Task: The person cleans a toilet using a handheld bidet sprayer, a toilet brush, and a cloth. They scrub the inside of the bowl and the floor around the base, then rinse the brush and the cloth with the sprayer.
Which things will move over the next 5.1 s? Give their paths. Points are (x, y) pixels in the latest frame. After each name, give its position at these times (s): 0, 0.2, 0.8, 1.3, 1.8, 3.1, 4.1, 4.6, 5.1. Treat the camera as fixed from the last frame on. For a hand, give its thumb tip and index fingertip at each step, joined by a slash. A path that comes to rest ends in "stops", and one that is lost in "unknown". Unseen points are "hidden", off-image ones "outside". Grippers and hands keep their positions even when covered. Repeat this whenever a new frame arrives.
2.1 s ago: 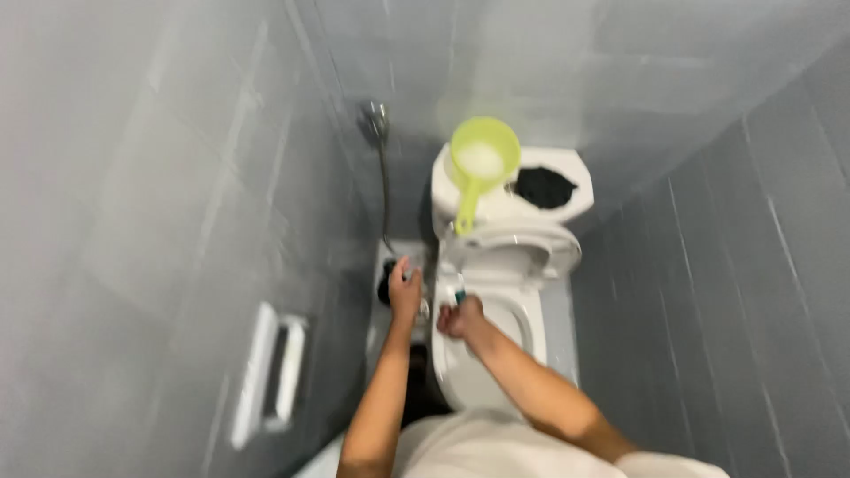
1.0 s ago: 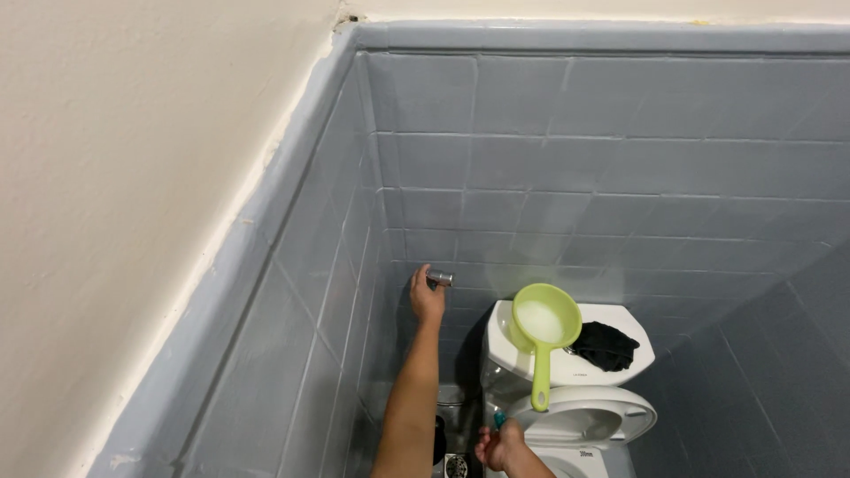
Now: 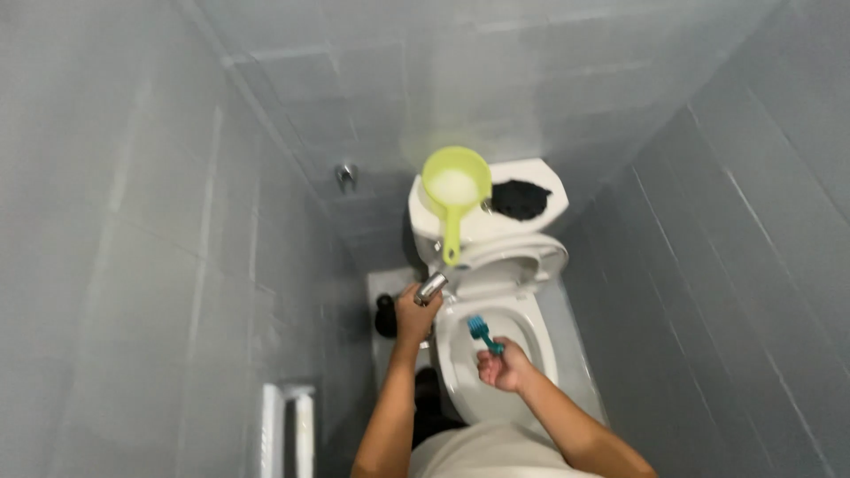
chrome bidet sprayer: (428, 291) (438, 319) (434, 364) (442, 372) (430, 351) (439, 384) (438, 383) (434, 373) (428, 372)
teal toilet brush: (487, 339) (489, 347) (493, 361) (486, 387) (492, 396) (482, 407) (477, 408) (475, 404) (478, 411)
left hand: (437, 296)/(432, 295) (449, 325)/(441, 320) (444, 369)/(433, 369) (447, 381)/(438, 379) (451, 354)/(439, 355) (441, 393)/(433, 391) (435, 393)/(431, 391) (433, 386)/(427, 382) (428, 384)/(422, 382)
right hand: (495, 339)/(490, 350) (494, 351)/(495, 363) (502, 401)/(495, 396) (483, 415)/(485, 419) (483, 419)/(485, 424) (480, 422)/(479, 435) (477, 434)/(479, 446) (471, 440)/(476, 446) (479, 451)/(488, 452)

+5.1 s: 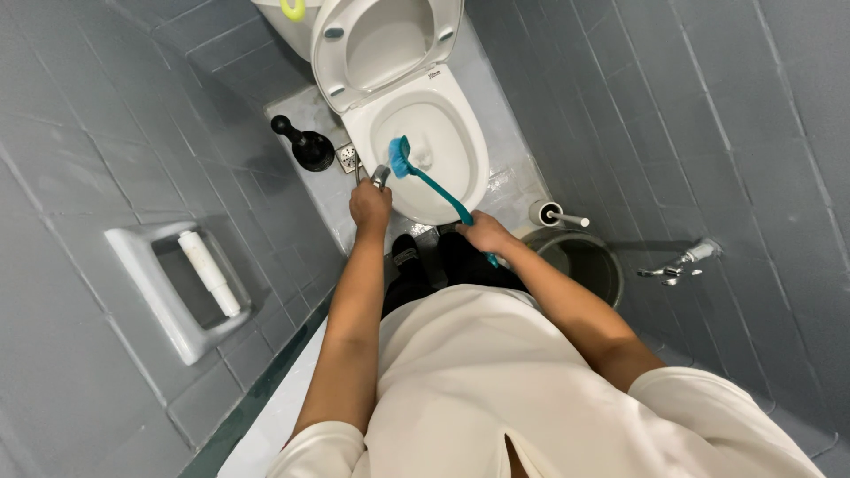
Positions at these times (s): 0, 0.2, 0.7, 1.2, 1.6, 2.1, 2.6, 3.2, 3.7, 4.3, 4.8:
chrome bidet sprayer: (379, 178) (385, 182) (389, 178) (383, 177) (375, 171) (374, 176) (378, 171) (381, 176) (367, 165) (362, 152) (387, 165)
teal toilet brush: (442, 194) (444, 188) (442, 187) (443, 189) (448, 193) (454, 195) (461, 196) (457, 185) (456, 184) (458, 185) (463, 178)
left hand: (383, 190)/(376, 191) (390, 195)/(384, 195) (392, 191)/(385, 190) (387, 188)/(380, 188) (379, 181)/(373, 182) (379, 189)/(373, 191) (381, 183)/(374, 185) (384, 189)/(377, 191) (374, 179)/(365, 179) (367, 162)/(361, 167) (391, 178)/(382, 181)
right hand: (455, 228)/(466, 228) (454, 223)/(465, 227) (453, 220)/(461, 228) (455, 215)/(463, 223) (465, 238)/(477, 235) (474, 240)/(483, 233) (487, 240)/(491, 232) (494, 225)/(499, 218) stops

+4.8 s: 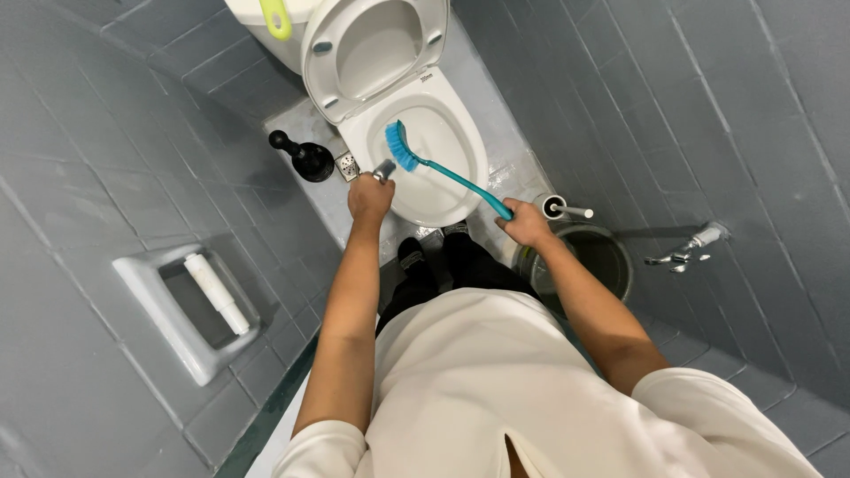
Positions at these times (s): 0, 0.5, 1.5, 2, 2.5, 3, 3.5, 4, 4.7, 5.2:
chrome bidet sprayer: (382, 171) (388, 177) (473, 188) (531, 187) (492, 88) (445, 62) (282, 39) (290, 20) (369, 18) (498, 14)
teal toilet brush: (460, 179) (459, 182) (534, 170) (610, 137) (590, 96) (544, 45) outside outside outside outside
lime green water dipper: (275, 17) (275, 17) (275, 17) (275, 17) (275, 17) (275, 17) (275, 17) outside outside outside
left hand: (387, 184)/(379, 187) (393, 190)/(384, 192) (486, 198)/(466, 199) (536, 192)/(524, 188) (487, 94)/(482, 91) (458, 63)/(446, 67) (297, 28)/(283, 45) (316, 17)/(296, 24) (398, 28)/(383, 20) (521, 31)/(506, 17)
right hand: (497, 224)/(503, 219) (493, 228)/(500, 225) (537, 211)/(541, 214) (621, 168)/(625, 170) (595, 126)/(596, 137) (520, 50)/(525, 70) (394, 10)/(394, 40) (379, 1)/(375, 21) (391, 5)/outside (513, 23)/outside

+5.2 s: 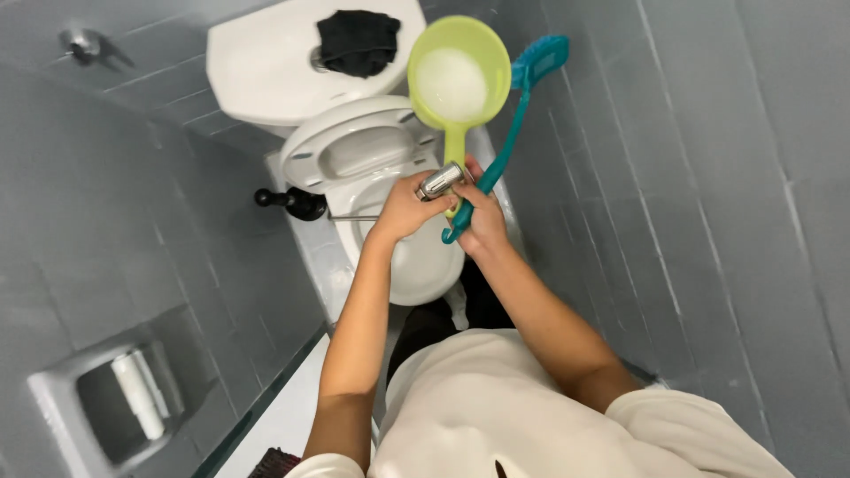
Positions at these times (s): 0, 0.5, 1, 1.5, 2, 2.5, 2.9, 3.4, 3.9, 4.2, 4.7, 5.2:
chrome bidet sprayer: (438, 183) (461, 200) (438, 194) (440, 193) (435, 196) (439, 190) (419, 186) (353, 190) (330, 201) (330, 205) (360, 197) (425, 174)
teal toilet brush: (506, 149) (522, 191) (513, 148) (515, 192) (519, 169) (533, 184) (526, 130) (365, 62) (295, 65) (297, 74) (357, 71) (513, 149)
lime green water dipper: (458, 84) (476, 171) (470, 120) (479, 173) (487, 136) (488, 147) (460, 86) (297, 36) (246, 62) (249, 56) stops
left hand: (458, 205)/(447, 185) (477, 209)/(466, 203) (457, 196)/(445, 195) (457, 196)/(447, 195) (452, 196)/(443, 196) (455, 194)/(444, 194) (437, 187)/(426, 191) (369, 189)/(361, 193) (345, 194)/(341, 202) (344, 198)/(339, 208) (376, 191)/(367, 200) (440, 175)/(427, 187)
right hand: (456, 186)/(467, 159) (483, 198)/(491, 190) (477, 159)/(486, 148) (483, 183)/(490, 180) (493, 163)/(498, 158) (498, 202)/(504, 185) (480, 184)/(485, 154) (333, 130)/(337, 95) (274, 126)/(275, 99) (275, 118)/(282, 94) (329, 99)/(336, 86) (498, 194)/(500, 188)

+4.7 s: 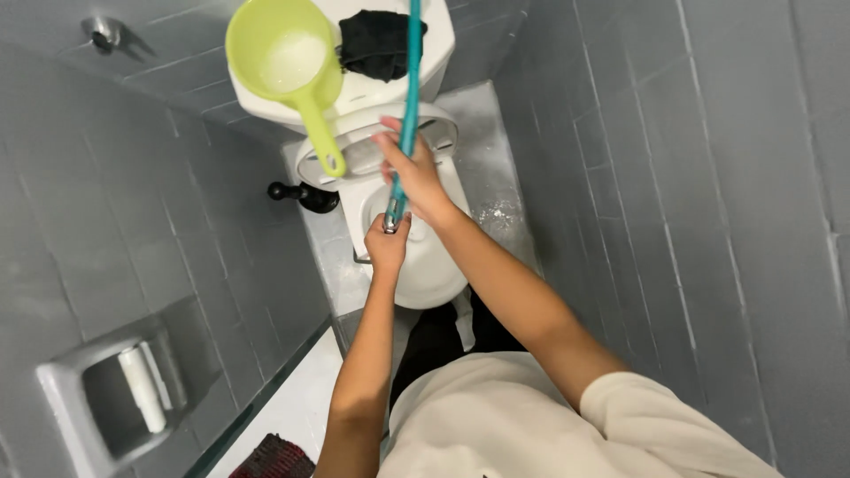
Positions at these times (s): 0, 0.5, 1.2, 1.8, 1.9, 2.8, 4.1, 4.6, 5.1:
chrome bidet sprayer: (392, 222) (462, 206) (495, 187) (469, 206) (452, 215) (377, 258) (402, 260) (415, 260) (421, 261)
teal toilet brush: (410, 106) (551, 183) (559, 231) (543, 198) (540, 208) (446, 256) (460, 240) (470, 230) (471, 231)
left hand: (409, 216)/(399, 224) (478, 208)/(462, 219) (510, 189)/(491, 201) (483, 209)/(466, 218) (465, 220)/(448, 226) (384, 266)/(375, 270) (408, 266)/(397, 271) (422, 267)/(411, 272) (428, 267)/(416, 273)
right hand: (379, 134)/(385, 118) (531, 227)/(533, 221) (552, 262)/(550, 265) (552, 233)/(547, 232) (553, 240)/(554, 245) (473, 274)/(468, 276) (492, 264)/(480, 243) (499, 244)/(485, 239) (496, 244)/(485, 235)

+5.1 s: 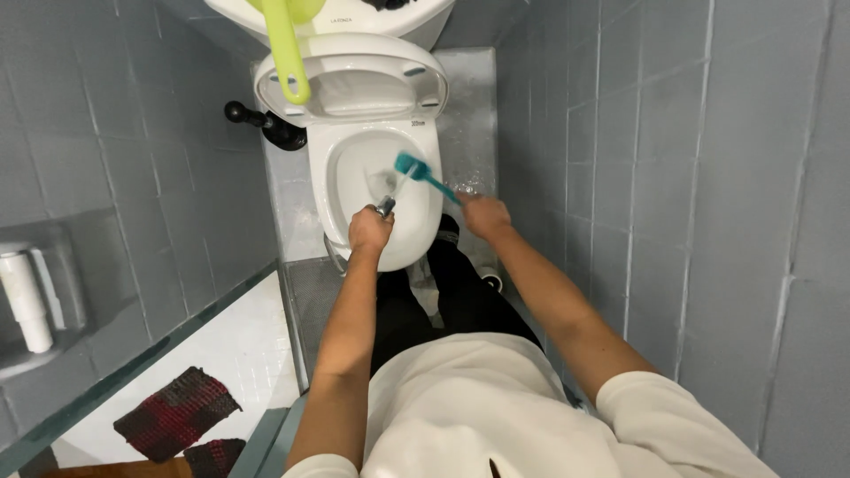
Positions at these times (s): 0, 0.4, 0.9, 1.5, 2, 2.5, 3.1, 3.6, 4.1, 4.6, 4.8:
chrome bidet sprayer: (385, 208) (382, 205) (406, 212) (464, 260) (451, 210) (458, 202) (453, 191) (449, 190) (445, 189) stops
teal toilet brush: (444, 190) (456, 192) (474, 203) (501, 227) (492, 215) (483, 214) (452, 200) (433, 192) (432, 183) (432, 182) (446, 178)
left hand: (390, 216)/(378, 219) (389, 213)/(376, 217) (412, 222)/(399, 221) (478, 268)/(460, 275) (462, 215)/(449, 220) (465, 207)/(457, 210) (463, 196)/(455, 201) (458, 196)/(451, 200) (453, 194)/(448, 200) stops
right hand: (465, 209)/(457, 197) (480, 205)/(479, 213) (488, 232)/(494, 230) (499, 252)/(507, 240) (492, 233)/(495, 229) (482, 231)/(488, 224) (446, 222)/(447, 221) (435, 219)/(438, 204) (443, 206)/(441, 193) (444, 199)/(445, 200) (443, 202)/(446, 200)

